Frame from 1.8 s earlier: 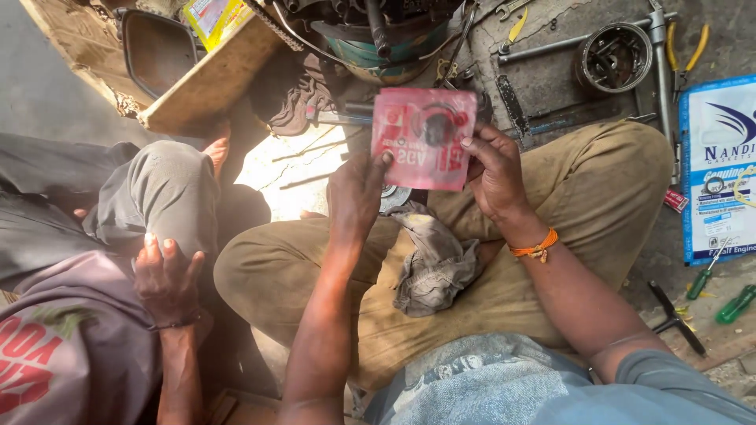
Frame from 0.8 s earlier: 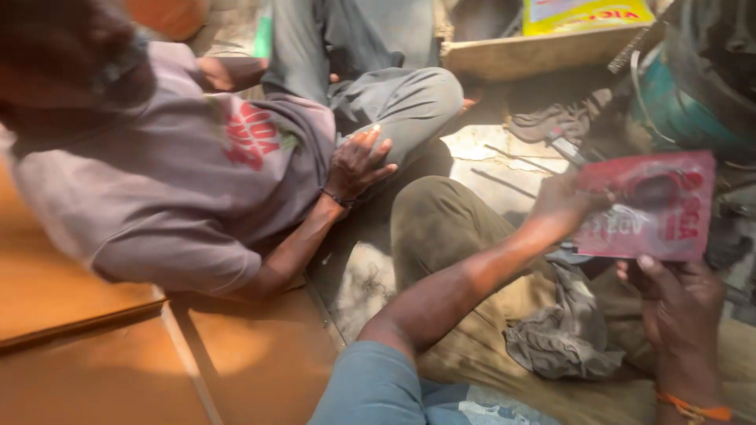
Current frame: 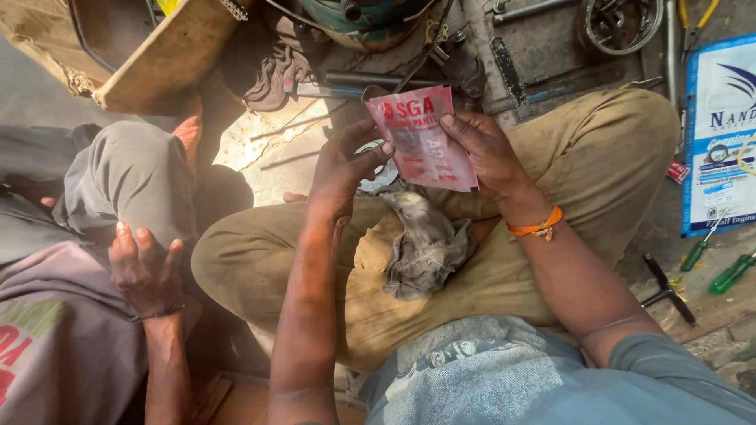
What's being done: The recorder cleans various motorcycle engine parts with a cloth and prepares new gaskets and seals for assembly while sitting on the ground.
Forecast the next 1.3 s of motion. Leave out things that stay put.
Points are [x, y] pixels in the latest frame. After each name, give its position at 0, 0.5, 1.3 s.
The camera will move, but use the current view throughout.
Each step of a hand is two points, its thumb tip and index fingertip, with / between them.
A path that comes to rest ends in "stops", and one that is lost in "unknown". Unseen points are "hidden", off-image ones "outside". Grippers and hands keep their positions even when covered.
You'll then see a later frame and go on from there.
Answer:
red SGA parts packet: [422, 136] [389, 114] [403, 141]
left hand: [388, 148]/[373, 118] [369, 134]/[367, 127] [365, 151]/[362, 123]
right hand: [447, 119]/[428, 128] [450, 127]/[435, 129] [443, 138]/[437, 125]

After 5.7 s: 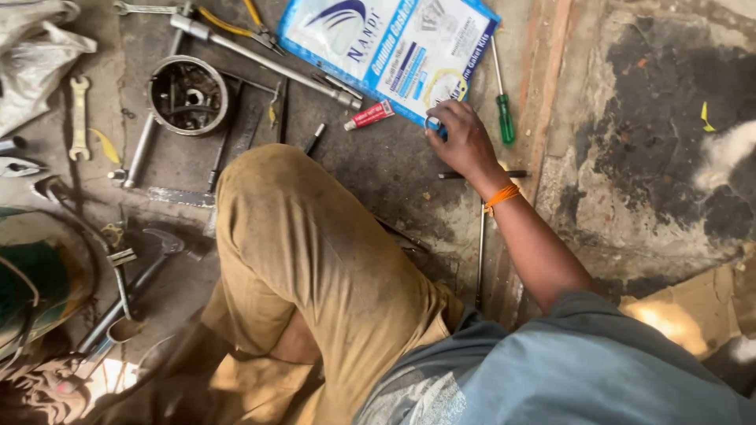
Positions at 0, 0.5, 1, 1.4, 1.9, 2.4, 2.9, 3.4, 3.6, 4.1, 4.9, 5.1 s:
grey cleaning rag: hidden hidden [155, 380] [154, 368] [147, 369] [131, 385] [131, 383] [130, 418] stops
blue and white Nandi gasket packet: [390, 45] [390, 45] [390, 45] [390, 45] [390, 45] [390, 45] [390, 45] [401, 63] [389, 74] [357, 100] [359, 110] [362, 112]
thin yellow frame gasket: [446, 89] [446, 89] [446, 89] [446, 89] [443, 124] [444, 142] [416, 212] stops
small metal ring washer: [433, 123] [440, 131] [440, 131] [440, 131] [441, 138] [464, 117] [448, 197] [448, 197] hidden hidden hidden hidden
small green screwdriver: hidden hidden [464, 200] [446, 272] stops
right hand: [431, 131]/[432, 113] [457, 127]/[474, 96] [457, 189]/[451, 183] [437, 145]/[453, 113] [437, 142]/[443, 135] [453, 129]/[459, 120] [448, 159]/[446, 154] [461, 96]/[468, 103] [450, 111]/[455, 114] [442, 166]/[431, 161] [396, 119]/[396, 110] [400, 168]/[402, 157]

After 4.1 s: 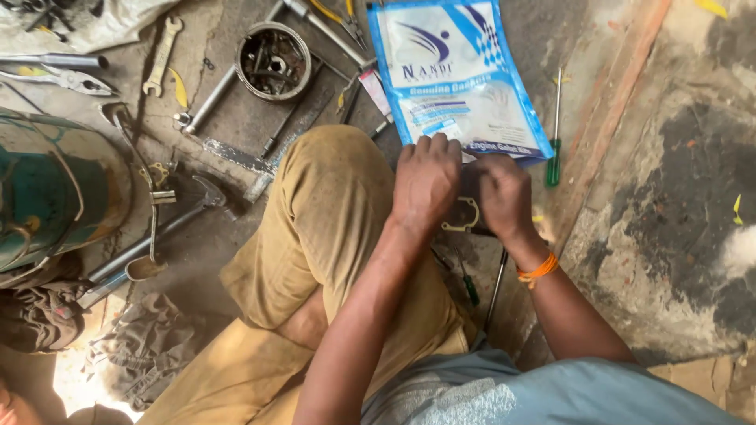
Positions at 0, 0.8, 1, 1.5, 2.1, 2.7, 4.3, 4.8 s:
blue and white Nandi gasket packet: [455, 80] [436, 96] [438, 99] [452, 84] [453, 115] [458, 111] [486, 118] [486, 118]
small clear zip bag of seals: hidden hidden hidden hidden hidden [512, 140] [393, 107] [404, 100]
small yellow gasket with holes: hidden hidden hidden hidden hidden [529, 152] [414, 123] [422, 120]
left hand: [448, 167]/[450, 158] [441, 170]/[447, 157] [441, 170]/[446, 157] [436, 156]/[455, 133] [431, 156]/[441, 143] [433, 133]/[432, 127] [402, 116]/[400, 104] [418, 131]/[396, 100]
right hand: [488, 172]/[480, 164] [448, 116]/[448, 108] [439, 165]/[443, 155] [440, 154]/[431, 151] [438, 179]/[433, 177] [551, 143]/[547, 128] unknown

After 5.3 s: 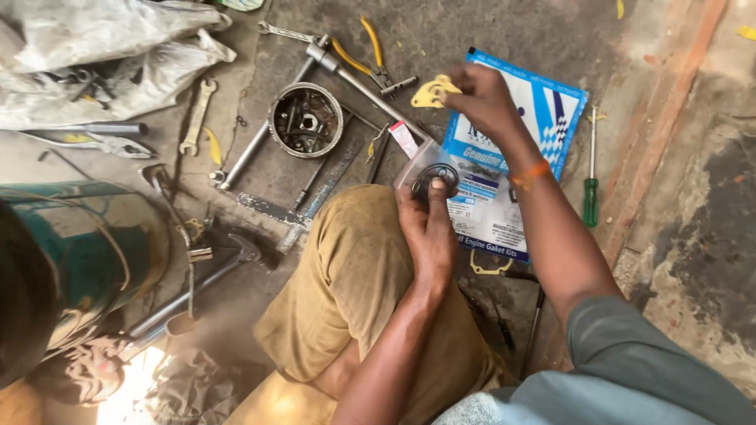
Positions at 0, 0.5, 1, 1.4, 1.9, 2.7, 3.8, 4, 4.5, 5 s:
blue and white Nandi gasket packet: [520, 148] [520, 148] [505, 150] [496, 143] [511, 125] [483, 122] hidden hidden [352, 332] [352, 332]
small clear zip bag of seals: [430, 175] [464, 227] hidden hidden hidden hidden [294, 356] [252, 376] [273, 347] [293, 357]
small yellow gasket with holes: [435, 92] [416, 103] [500, 129] [496, 67] [547, 201] hidden hidden hidden hidden hidden
left hand: [436, 180]/[430, 165] [460, 202]/[460, 227] [470, 228]/[470, 222] [457, 213]/[456, 215] [478, 173]/[471, 176] [486, 182]/[481, 180] [287, 393]/[262, 376] [258, 422]/[242, 411] [276, 363]/[284, 346] [286, 356]/[293, 350]
right hand: [446, 93]/[447, 83] [417, 113]/[419, 95] [491, 142]/[498, 140] [498, 71]/[512, 59] [546, 205]/[540, 206] [522, 198]/[515, 188] [291, 324]/[298, 318] [276, 340]/[279, 330] [296, 357]/[298, 348] [300, 359]/[294, 353]

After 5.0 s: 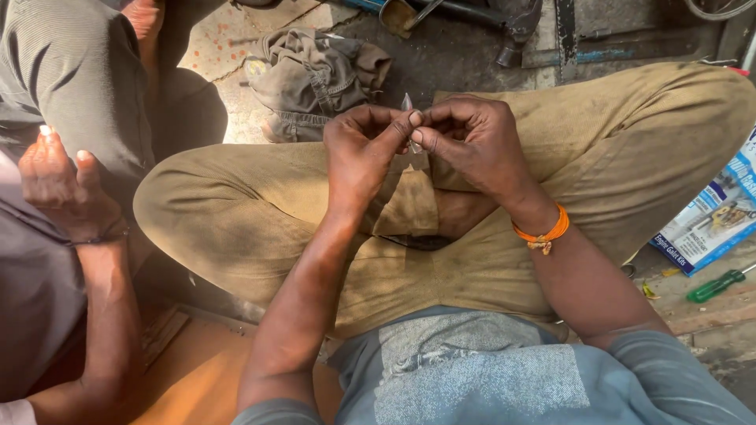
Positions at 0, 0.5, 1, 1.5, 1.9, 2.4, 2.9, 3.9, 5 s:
small clear zip bag of seals: [410, 124] [408, 117] [417, 112] [418, 113] [420, 133] [432, 97] [416, 103] [420, 97] [427, 129]
left hand: [411, 114]/[408, 118] [408, 111]/[406, 118] [416, 110]/[418, 121] [418, 108]/[418, 122] [419, 109]/[418, 124] [425, 116]/[423, 108] [421, 124]/[416, 124] [411, 118]/[410, 107] [384, 113]/[399, 104]
right hand: [419, 134]/[416, 122] [458, 95]/[455, 100] [429, 127]/[424, 115] [429, 124]/[421, 115] [427, 122]/[421, 123] [437, 111]/[428, 106] [431, 113]/[426, 108] [423, 127]/[422, 115] [458, 126]/[456, 123]

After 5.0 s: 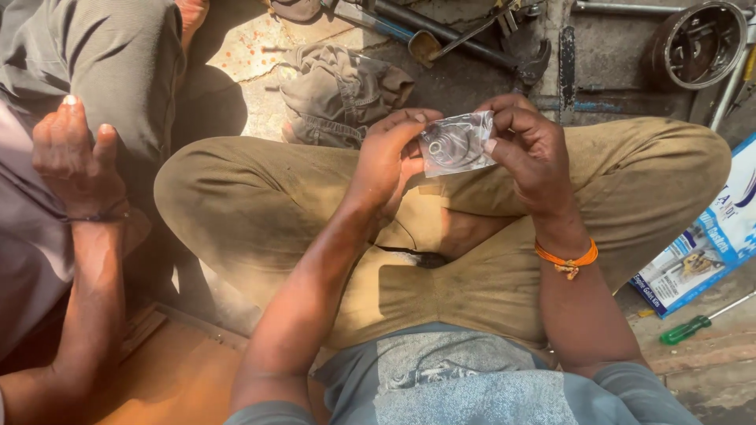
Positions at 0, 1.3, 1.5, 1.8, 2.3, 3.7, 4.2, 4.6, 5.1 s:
small clear zip bag of seals: [457, 143] [409, 209] [426, 204] [407, 185] hidden outside [710, 241] stops
thin black rubber O-ring: hidden [481, 136] [468, 134] [488, 114] [518, 98] [414, 80] [490, 171] [546, 237] [527, 206]
left hand: [418, 122]/[432, 116] [450, 126]/[461, 141] [466, 141]/[466, 146] [430, 117]/[432, 120] [457, 182]/[458, 147] [428, 103]/[436, 89] [462, 117]/[460, 100] [543, 206]/[544, 211] [478, 181]/[476, 198]
right hand: [489, 145]/[487, 141] [501, 144]/[496, 135] [470, 160]/[485, 143] [566, 111]/[572, 90] [595, 112]/[576, 65] outside [729, 313]/outside [648, 209]/[662, 181] [626, 203]/[609, 192]

